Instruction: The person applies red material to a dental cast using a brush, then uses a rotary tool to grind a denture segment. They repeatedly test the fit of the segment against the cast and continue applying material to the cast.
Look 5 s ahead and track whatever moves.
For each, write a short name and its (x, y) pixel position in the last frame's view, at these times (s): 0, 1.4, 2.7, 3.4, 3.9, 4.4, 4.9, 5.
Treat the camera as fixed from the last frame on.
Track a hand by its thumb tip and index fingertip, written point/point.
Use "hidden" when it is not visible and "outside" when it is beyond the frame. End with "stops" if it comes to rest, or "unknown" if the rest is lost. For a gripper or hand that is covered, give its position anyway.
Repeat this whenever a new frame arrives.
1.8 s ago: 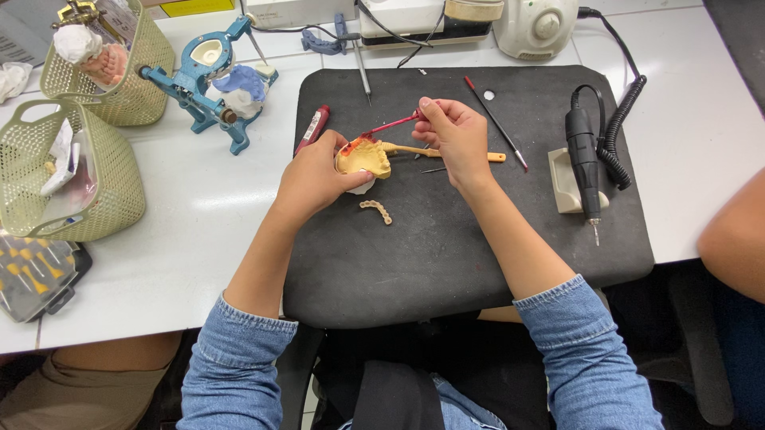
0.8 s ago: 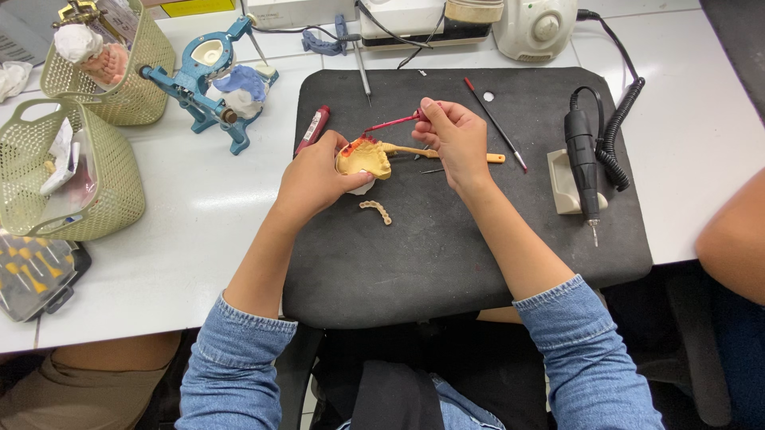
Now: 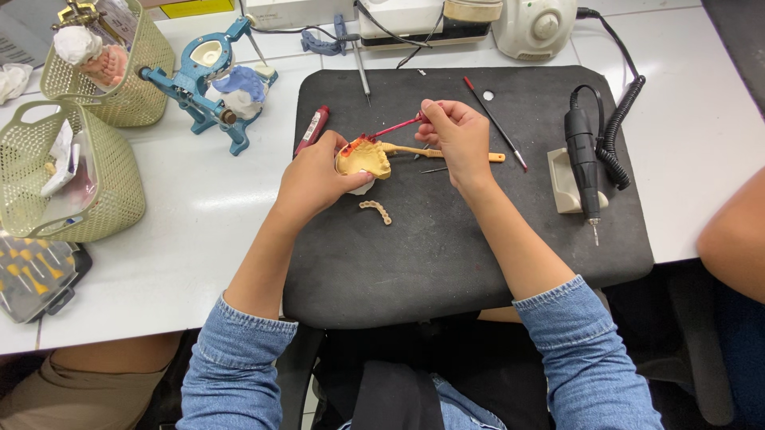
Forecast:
yellow dental cast with white base: (363, 161) (363, 161) (321, 115) (307, 116) stops
red applicator brush: (402, 124) (401, 122) (399, 113) (387, 130) (383, 136) stops
left hand: (373, 179)/(344, 151) (374, 181)/(344, 152) (331, 124)/(300, 87) (328, 125)/(283, 100) stops
right hand: (429, 102)/(426, 109) (429, 101)/(426, 104) (423, 131)/(423, 115) (410, 152)/(414, 138) (407, 156)/(409, 144) (419, 140)/(414, 126) (417, 135)/(406, 127) (417, 135)/(406, 127)

